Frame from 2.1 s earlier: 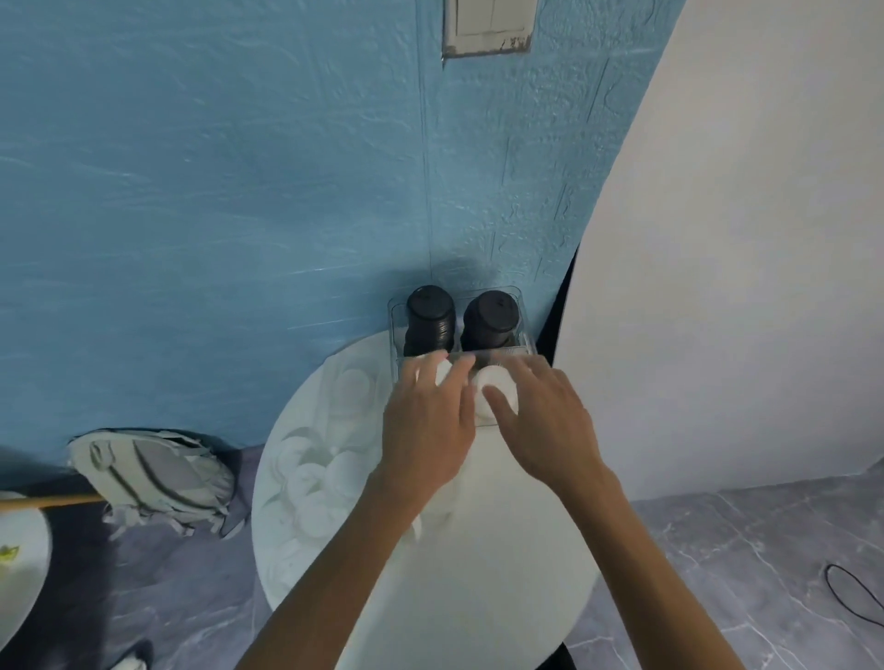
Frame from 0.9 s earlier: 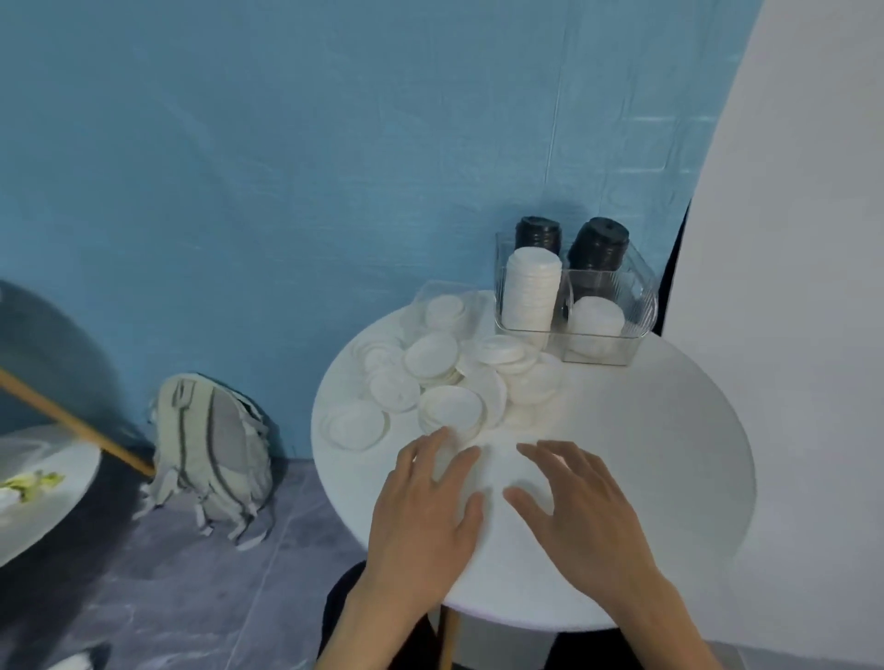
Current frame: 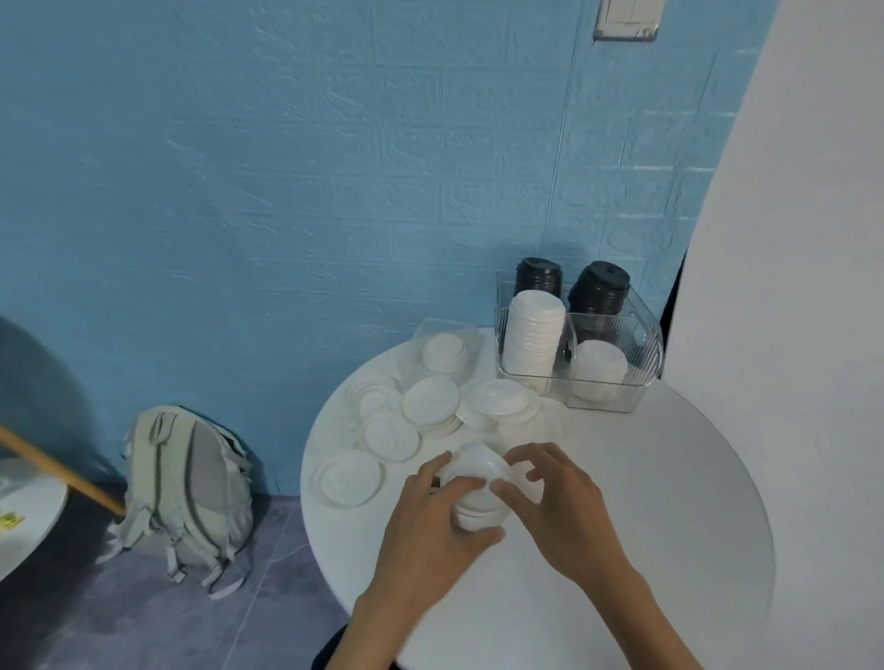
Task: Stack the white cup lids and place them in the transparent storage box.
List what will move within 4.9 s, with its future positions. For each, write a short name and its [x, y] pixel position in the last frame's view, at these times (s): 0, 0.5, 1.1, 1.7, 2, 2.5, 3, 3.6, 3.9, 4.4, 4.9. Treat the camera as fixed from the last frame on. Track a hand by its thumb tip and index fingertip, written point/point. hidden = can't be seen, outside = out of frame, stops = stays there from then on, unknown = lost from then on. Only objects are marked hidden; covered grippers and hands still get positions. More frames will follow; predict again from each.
stack of white cup lids: [478, 506] [491, 505] [504, 547] [494, 539] [502, 539] [509, 543] [511, 541] [509, 520] stops
white cup lid: [482, 466] [514, 469] [520, 483] [520, 512] [513, 524] [512, 534] [514, 536] hidden hidden hidden hidden
white cup lid: [543, 420] [543, 420] [543, 420] [543, 420] [543, 420] [543, 420] [543, 420] [543, 420] [537, 440] [555, 447] [531, 477]
left hand: [506, 529]/[490, 468] [507, 516]/[482, 490] [476, 489]/[482, 480] [544, 584]/[505, 504] [544, 582]/[499, 479] [548, 611]/[512, 493] [527, 584]/[513, 497] [528, 553]/[508, 482] [521, 553]/[506, 484] [522, 552]/[506, 482] [535, 554]/[492, 457]
right hand: [493, 480]/[502, 465] [524, 483]/[531, 476] [528, 506]/[540, 497] [519, 548]/[538, 526] [514, 546]/[511, 519] [501, 556]/[502, 533] [499, 560]/[497, 524] [517, 449]/[542, 410] [514, 451]/[538, 424] [539, 455]/[545, 438] [535, 450]/[538, 429]

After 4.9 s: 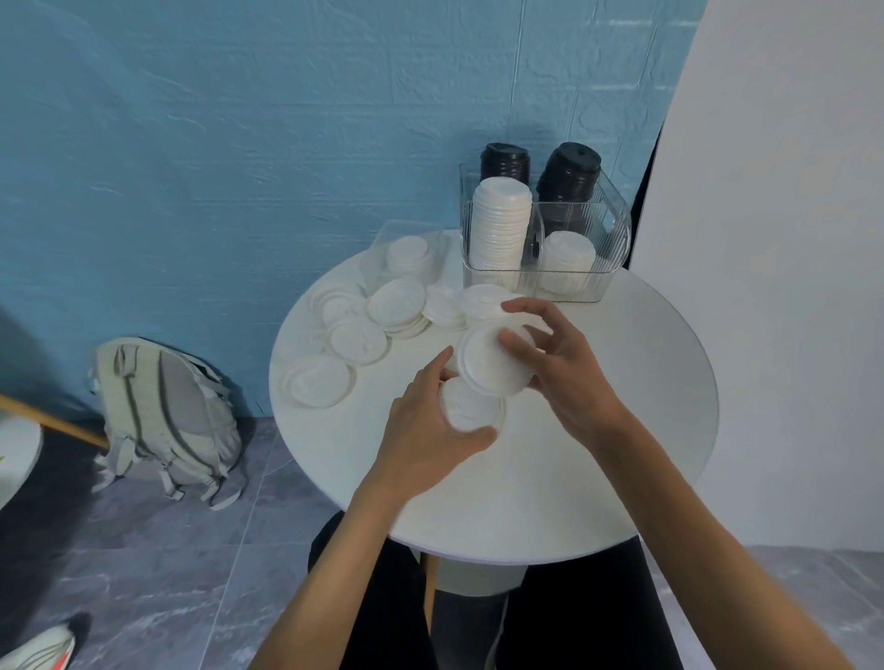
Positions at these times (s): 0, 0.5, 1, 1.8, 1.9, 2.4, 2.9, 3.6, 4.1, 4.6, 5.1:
white cup lid: [495, 358] [474, 392] [462, 399] hidden hidden hidden hidden hidden hidden hidden hidden
white cup lid: [497, 351] [497, 351] [497, 351] [497, 351] [497, 351] [508, 367] [486, 369] [469, 392] [468, 392] hidden hidden
left hand: [502, 430]/[458, 349] [499, 432]/[462, 360] [495, 454]/[454, 341] [504, 438]/[447, 342] [507, 441]/[446, 343] [504, 442]/[446, 343] [505, 437]/[444, 341] [504, 428]/[469, 362] [499, 422]/[467, 364] stops
right hand: [500, 334]/[503, 315] [447, 400]/[454, 360] [437, 415]/[431, 386] [483, 371]/[460, 351] [506, 370]/[478, 345] [509, 376]/[501, 365] [517, 336]/[495, 333] [474, 379]/[476, 369] [475, 378]/[476, 374] [488, 339]/[483, 310] [503, 336]/[504, 315]

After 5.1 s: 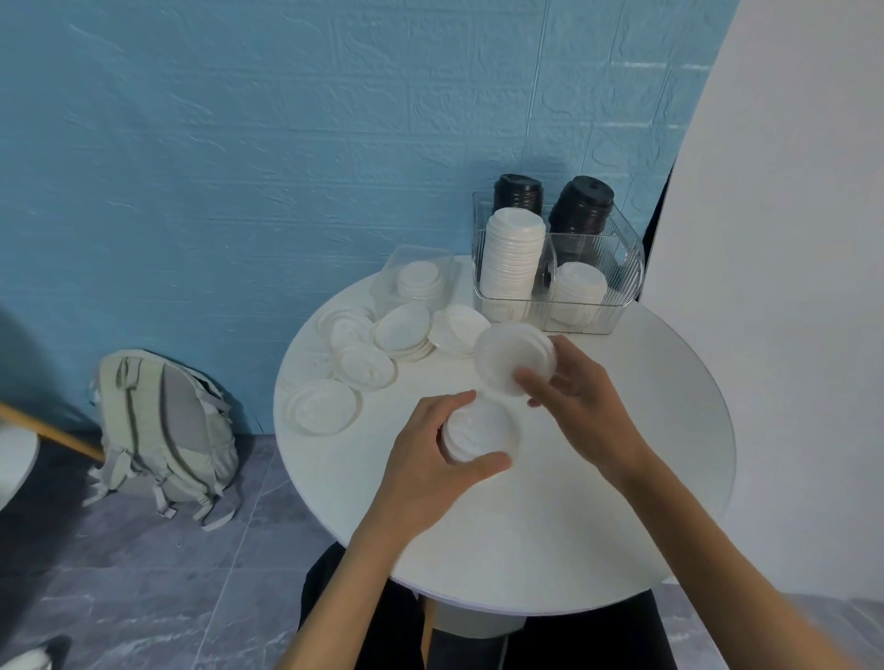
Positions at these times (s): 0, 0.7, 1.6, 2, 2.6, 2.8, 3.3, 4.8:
white cup lid: [514, 358] [482, 425] hidden hidden hidden hidden hidden hidden
white cup lid: hidden [516, 351] [516, 351] [519, 360] [496, 394] [484, 411] [478, 426] hidden
white cup lid: [460, 329] [460, 329] [460, 329] [460, 329] [460, 329] [460, 329] [460, 329] [493, 396]
left hand: [506, 460]/[477, 395] [512, 473]/[479, 391] [502, 469]/[476, 402] [501, 467]/[474, 399] [499, 465]/[470, 403] [504, 467]/[460, 378] [501, 462]/[473, 390] [498, 462]/[454, 383]
right hand: [515, 369]/[517, 347] [491, 412]/[485, 393] [503, 367]/[511, 347] [516, 373]/[509, 356] [505, 382]/[513, 371] [492, 394]/[489, 386] [486, 412]/[483, 399] [499, 384]/[492, 371]

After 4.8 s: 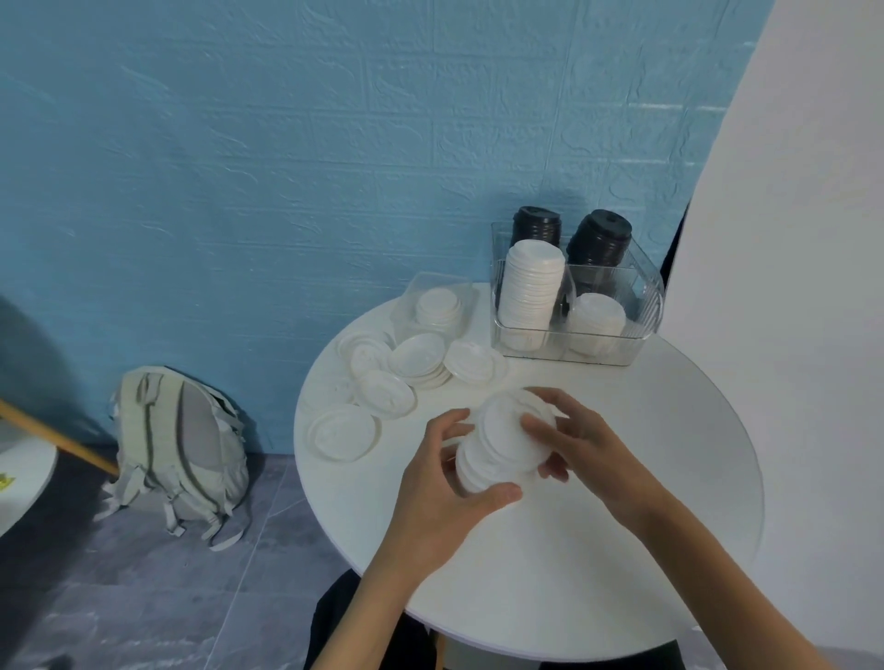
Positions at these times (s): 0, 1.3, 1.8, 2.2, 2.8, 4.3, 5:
stack of white cup lids: [490, 460] [461, 468] [461, 467] [461, 465] [459, 468] [461, 471] [454, 474]
white cup lid: [471, 361] [473, 368] [480, 368] [473, 414] [459, 448] hidden hidden
white cup lid: hidden hidden [479, 375] [479, 375] [479, 375] [477, 416] [455, 456]
left hand: [518, 496]/[475, 413] [487, 491]/[453, 431] [488, 494]/[455, 430] [496, 493]/[450, 420] [485, 484]/[450, 421] [476, 496]/[444, 433] [474, 481]/[444, 421]
right hand: [521, 416]/[513, 402] [458, 390]/[473, 354] [480, 375]/[479, 351] [483, 449]/[483, 408] [486, 474]/[469, 448] [484, 404]/[482, 387] [456, 443]/[453, 433]

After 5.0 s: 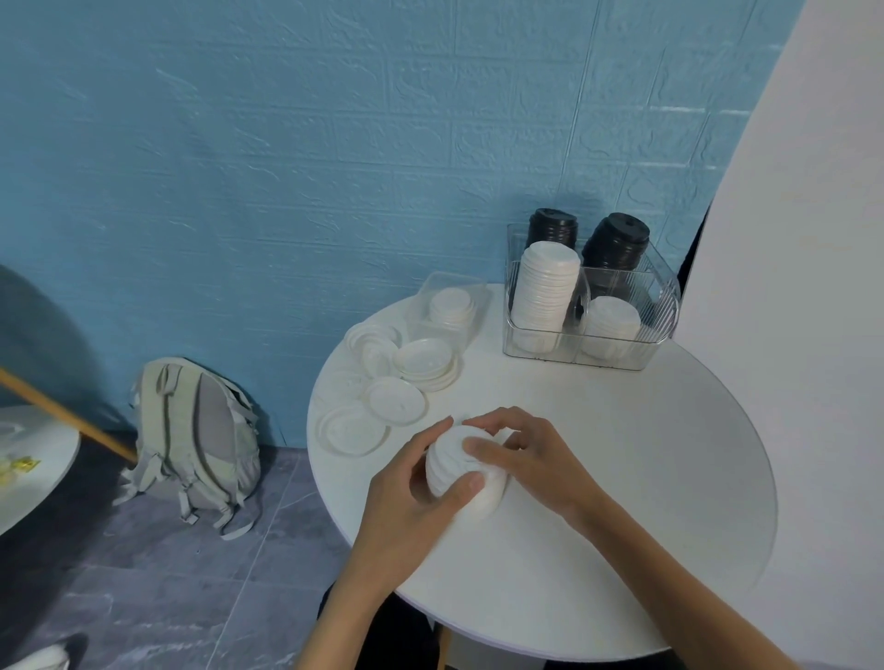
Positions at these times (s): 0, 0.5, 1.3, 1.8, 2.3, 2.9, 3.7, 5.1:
stack of white cup lids: [464, 471] [453, 469] [447, 463] [447, 463] [448, 462] [448, 461] [446, 459] [458, 452]
small bunch of white cup lids: [427, 362] [427, 362] [429, 359] [476, 379] [478, 411] [481, 397] [474, 394] [461, 432]
left hand: [483, 478]/[456, 418] [481, 490]/[448, 432] [475, 489]/[440, 428] [480, 487]/[438, 424] [479, 490]/[438, 427] [478, 493]/[439, 425] [480, 484]/[420, 396] [492, 483]/[445, 393]
right hand: [466, 441]/[464, 431] [452, 449]/[458, 443] [415, 384]/[443, 343] [468, 411]/[487, 369] [475, 447]/[485, 406] [489, 424]/[493, 413] [516, 382]/[487, 390] [461, 453]/[468, 420]

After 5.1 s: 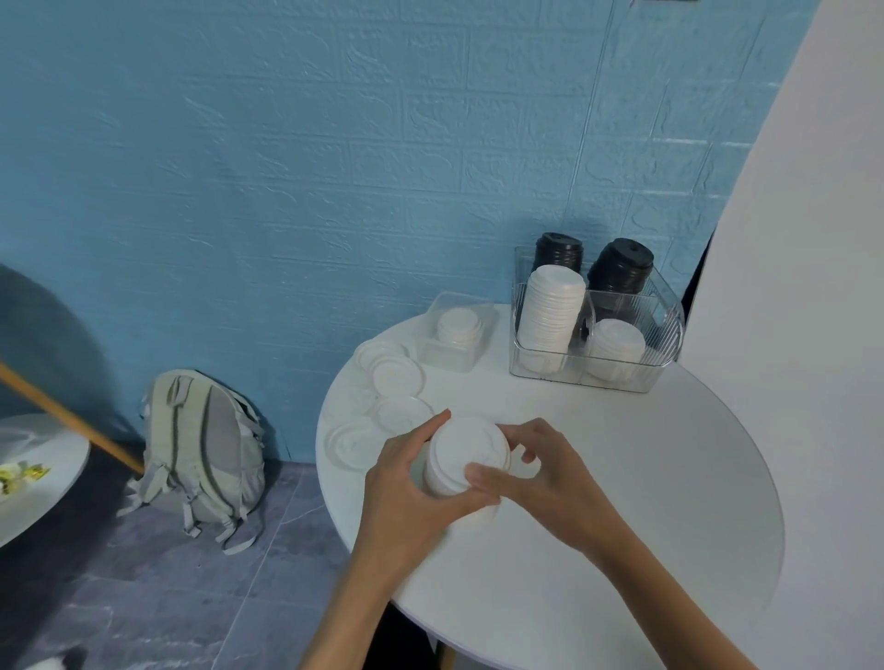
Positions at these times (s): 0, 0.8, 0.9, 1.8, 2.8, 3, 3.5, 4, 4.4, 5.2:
stack of white cup lids: [464, 470] [462, 479] [461, 478] [449, 483] [450, 481] [450, 485] [448, 485] [446, 491] [448, 490] [445, 476]
white cup lid: [403, 413] [403, 413] [403, 413] [444, 433] [449, 459] [446, 466] hidden hidden hidden hidden
white cup lid: [358, 443] [358, 443] [358, 443] [358, 443] [358, 443] [358, 443] [358, 443] [355, 439] [430, 436] [443, 450]
left hand: [497, 501]/[453, 412] [488, 501]/[454, 446] [488, 502]/[453, 446] [479, 515]/[440, 452] [480, 510]/[431, 436] [475, 500]/[435, 436] [477, 510]/[437, 448] [473, 517]/[436, 449] [477, 514]/[438, 450] [465, 497]/[431, 425]
right hand: [468, 471]/[474, 438] [483, 456]/[463, 446] [484, 458]/[463, 448] [442, 445]/[428, 431] [458, 438]/[447, 433] [454, 448]/[443, 439] [449, 411]/[440, 434] [395, 464]/[377, 450] [458, 435]/[455, 433] [479, 415]/[451, 427]

